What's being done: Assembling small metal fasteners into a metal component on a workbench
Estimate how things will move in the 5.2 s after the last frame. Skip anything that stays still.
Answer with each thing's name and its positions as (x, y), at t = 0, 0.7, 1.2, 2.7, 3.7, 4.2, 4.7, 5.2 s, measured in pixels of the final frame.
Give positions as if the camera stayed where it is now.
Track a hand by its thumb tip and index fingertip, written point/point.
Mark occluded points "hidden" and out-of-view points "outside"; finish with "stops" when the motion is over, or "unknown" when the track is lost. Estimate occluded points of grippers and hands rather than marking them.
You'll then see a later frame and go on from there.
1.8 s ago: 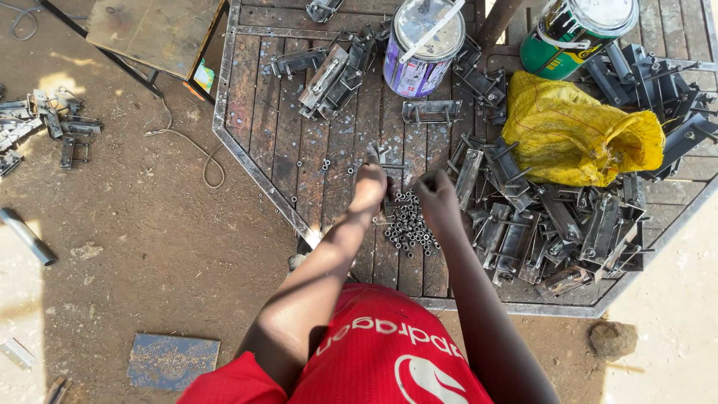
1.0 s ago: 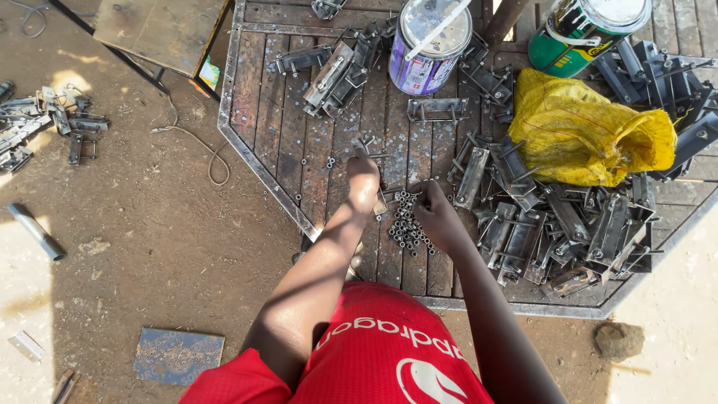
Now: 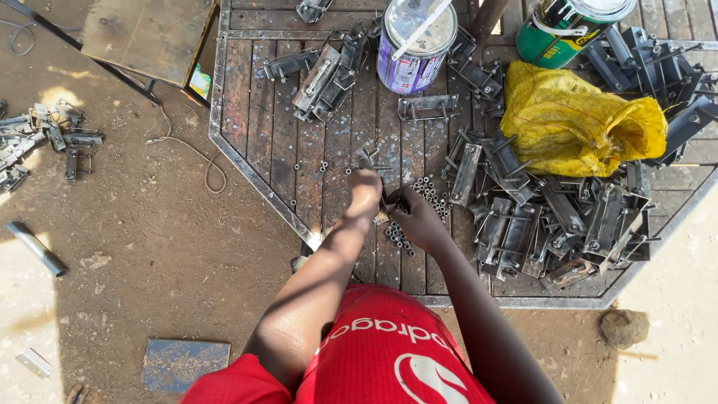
steel bracket with bolts: (376, 184) (374, 194) (420, 175) (443, 164) stops
steel bracket with bolts: (427, 108) (427, 108) (427, 108) (413, 136) (388, 173) (393, 175) (403, 179) (399, 172)
left hand: (367, 189)/(362, 174) (378, 179)/(367, 176) (430, 160)/(424, 173) (415, 152)/(403, 129) (363, 157)/(367, 161) (394, 157)/(385, 160) (398, 169)/(395, 171) (409, 173)/(384, 156)
right hand: (395, 208)/(387, 199) (401, 216)/(392, 208) (446, 223)/(442, 220) (420, 170)/(425, 168) (400, 184)/(399, 191) (387, 180)/(399, 180) (408, 183)/(411, 177) (400, 179)/(404, 175)

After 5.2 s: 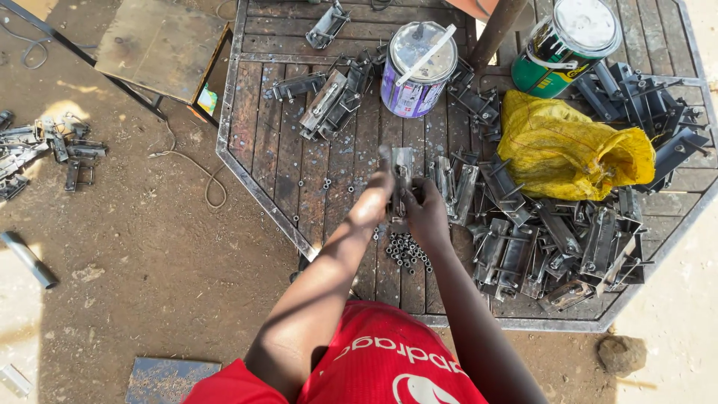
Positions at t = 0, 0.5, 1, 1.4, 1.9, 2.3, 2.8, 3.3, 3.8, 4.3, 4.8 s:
steel bracket with bolts: (401, 184) (381, 173) (379, 179) (382, 179) (382, 181) stops
left hand: (410, 186)/(386, 169) (384, 142)/(391, 156) (368, 145)/(383, 162) (377, 144)/(390, 162) (369, 147)/(388, 156) (371, 160)/(387, 161) (370, 143)/(392, 165) (370, 147)/(390, 171) (374, 146)/(387, 169) (368, 164)/(388, 165) (369, 159)/(376, 169)
right hand: (403, 190)/(406, 186) (423, 209)/(418, 196) (432, 206)/(414, 193) (431, 199)/(410, 181) (421, 205)/(424, 191) (425, 192)/(410, 189) (417, 201)/(414, 185) (420, 196)/(412, 184) (419, 197)/(410, 187) (417, 202)/(409, 189) (415, 212)/(417, 198)

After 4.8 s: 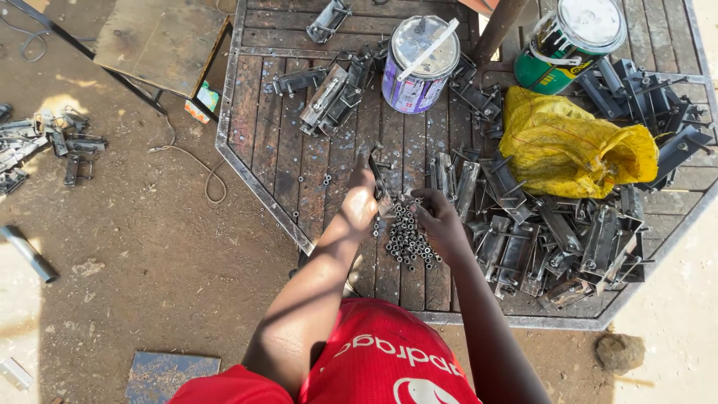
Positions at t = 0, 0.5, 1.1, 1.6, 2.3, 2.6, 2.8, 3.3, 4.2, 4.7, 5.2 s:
steel bracket with bolts: (379, 181) (382, 180) (379, 182) (382, 184) (380, 185) (381, 185) (380, 181) (376, 205) stops
left hand: (368, 154)/(374, 165) (365, 166)/(366, 167) (359, 160)/(370, 172) (376, 163)/(377, 173) (370, 171)/(377, 177) (381, 171)/(378, 177) (373, 145)/(387, 165) (373, 171)/(384, 182) (384, 195)/(379, 195) (382, 189)/(386, 199) (380, 188)/(376, 196)
right hand: (413, 206)/(415, 193) (404, 195)/(402, 182) (411, 209)/(406, 189) (405, 196)/(394, 189) (403, 205)/(390, 194) (403, 194)/(394, 203) (415, 188)/(408, 200) (419, 198)/(416, 197) (418, 204)/(404, 184) (415, 203)/(402, 182) (416, 205)/(408, 185)

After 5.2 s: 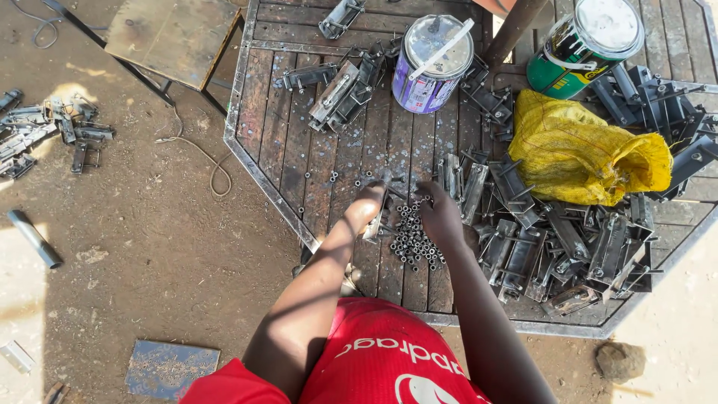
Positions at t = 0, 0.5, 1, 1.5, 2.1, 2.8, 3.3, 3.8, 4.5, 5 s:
steel bracket with bolts: (381, 208) (389, 208) (388, 210) (403, 215) (496, 167) stops
rusty steel bracket with bolts: (333, 92) (333, 92) (333, 92) (333, 92) (333, 92) (335, 103) (367, 166) (376, 189) stops
left hand: (386, 187)/(381, 195) (404, 202)/(393, 206) (398, 204)/(387, 209) (403, 199)/(392, 204) (381, 171)/(381, 180) (344, 114)/(318, 97) (378, 151)/(364, 147) (379, 171)/(369, 172) (385, 175)/(375, 177) (382, 180)/(375, 181)
right hand: (423, 206)/(415, 185) (426, 200)/(414, 181) (424, 204)/(409, 191) (396, 227)/(406, 219) (493, 181)/(509, 161) (401, 208)/(397, 197) (378, 190)/(375, 184) (409, 213)/(393, 192) (411, 206)/(406, 216) (411, 223)/(404, 217)

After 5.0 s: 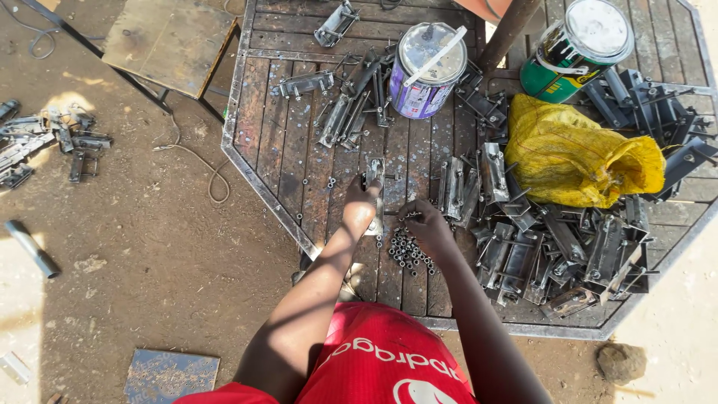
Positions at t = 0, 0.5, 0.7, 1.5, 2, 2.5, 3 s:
left hand: (379, 182)/(372, 183) (370, 170)/(373, 179) (359, 178)/(368, 185) (354, 176)/(361, 185) (346, 177)/(354, 185) (363, 193)/(356, 186) (366, 180)/(376, 189)
right hand: (408, 224)/(401, 218) (401, 213)/(398, 212) (396, 209)/(396, 213) (402, 230)/(385, 209) (404, 230)/(379, 207) (405, 225)/(395, 200) (396, 229)/(394, 218)

